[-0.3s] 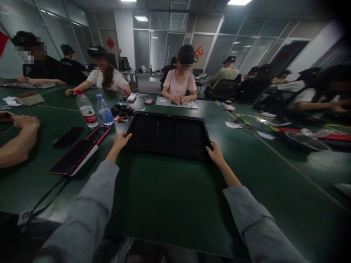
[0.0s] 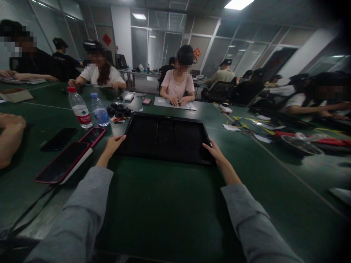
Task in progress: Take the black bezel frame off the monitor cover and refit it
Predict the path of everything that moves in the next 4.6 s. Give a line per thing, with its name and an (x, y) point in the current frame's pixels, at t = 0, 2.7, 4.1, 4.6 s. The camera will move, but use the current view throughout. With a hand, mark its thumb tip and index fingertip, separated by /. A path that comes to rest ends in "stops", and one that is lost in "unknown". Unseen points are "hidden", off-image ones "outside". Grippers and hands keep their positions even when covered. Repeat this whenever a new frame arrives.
black monitor bezel frame: (166, 137) (180, 135) (161, 141) (166, 125)
black monitor back cover: (166, 138) (266, 158) stops
left hand: (128, 136)/(126, 138) (131, 137)/(127, 133) (118, 140)/(117, 138) (115, 133)/(108, 126)
right hand: (203, 145)/(204, 140) (216, 149)/(221, 141) (200, 150)/(201, 141) (207, 145)/(213, 140)

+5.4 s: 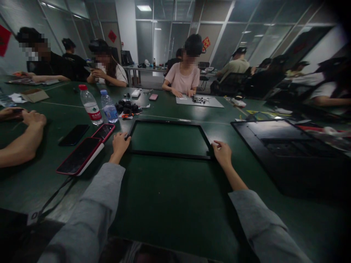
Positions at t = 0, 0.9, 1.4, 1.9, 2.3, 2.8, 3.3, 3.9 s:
black monitor bezel frame: (168, 139) (170, 132) (168, 102) (176, 105) (182, 130) (179, 134) (177, 134) (174, 137)
black monitor back cover: (288, 153) hidden hidden hidden (178, 135) (178, 135) (177, 135) (175, 137)
left hand: (130, 137)/(129, 133) (141, 146)/(137, 144) (137, 137)/(133, 137) (137, 138)/(132, 137) (147, 146)/(142, 142) (149, 154)/(145, 150) (138, 139)/(136, 134) (131, 137)/(129, 136)

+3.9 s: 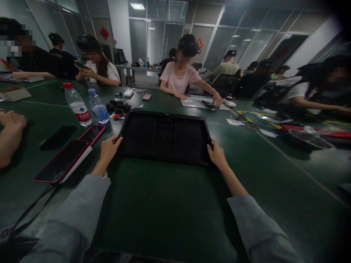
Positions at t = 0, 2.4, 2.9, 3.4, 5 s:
black monitor bezel frame: (167, 137) hidden (178, 129) (165, 140) (167, 131)
black monitor back cover: (167, 137) (280, 151) (280, 151) (280, 151) (284, 155)
left hand: (121, 137)/(120, 137) (111, 135)/(107, 140) (125, 134)/(121, 130) (120, 140)/(120, 136) (135, 148)/(131, 146)

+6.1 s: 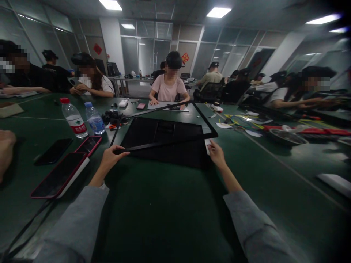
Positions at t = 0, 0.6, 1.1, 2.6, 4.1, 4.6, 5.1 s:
black monitor bezel frame: (162, 126) (162, 140) (162, 142) (169, 148) hidden hidden (189, 127)
black monitor back cover: (166, 139) (161, 142) (162, 143) (169, 149) hidden (268, 155) (268, 155)
left hand: (129, 152)/(124, 150) (134, 161)/(129, 157) (134, 159)/(130, 156) (127, 152)/(123, 150) (112, 148)/(110, 149) (113, 148)/(110, 150) (119, 145)/(115, 140)
right hand: (208, 143)/(207, 140) (203, 149)/(205, 141) (202, 152)/(203, 144) (207, 149)/(209, 143) unknown

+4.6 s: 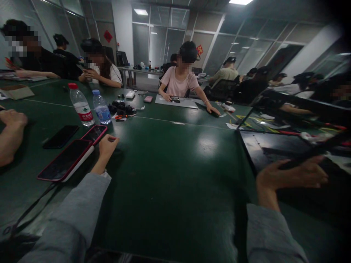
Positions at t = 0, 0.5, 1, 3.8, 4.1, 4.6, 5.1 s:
black monitor bezel frame: hidden (199, 124) (166, 141) (169, 116) (170, 118) (173, 135) (172, 137)
black monitor back cover: (291, 161) (291, 161) (291, 161) hidden (177, 135) (173, 138) (172, 138)
left hand: (118, 139)/(115, 140) (125, 136)/(121, 131) (121, 138)/(123, 139) (134, 142)/(128, 140) (134, 144)/(129, 141) (142, 151)/(138, 147) (143, 150)/(140, 145)

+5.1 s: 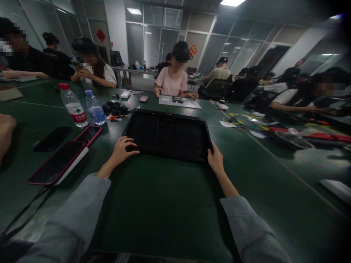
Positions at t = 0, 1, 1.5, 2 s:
black monitor bezel frame: (168, 136) (165, 139) (166, 143) (168, 146)
black monitor back cover: (168, 137) (165, 140) (166, 144) (168, 146)
left hand: (138, 150)/(136, 145) (123, 140)/(121, 139) (124, 139)/(120, 142) (126, 140)/(122, 145)

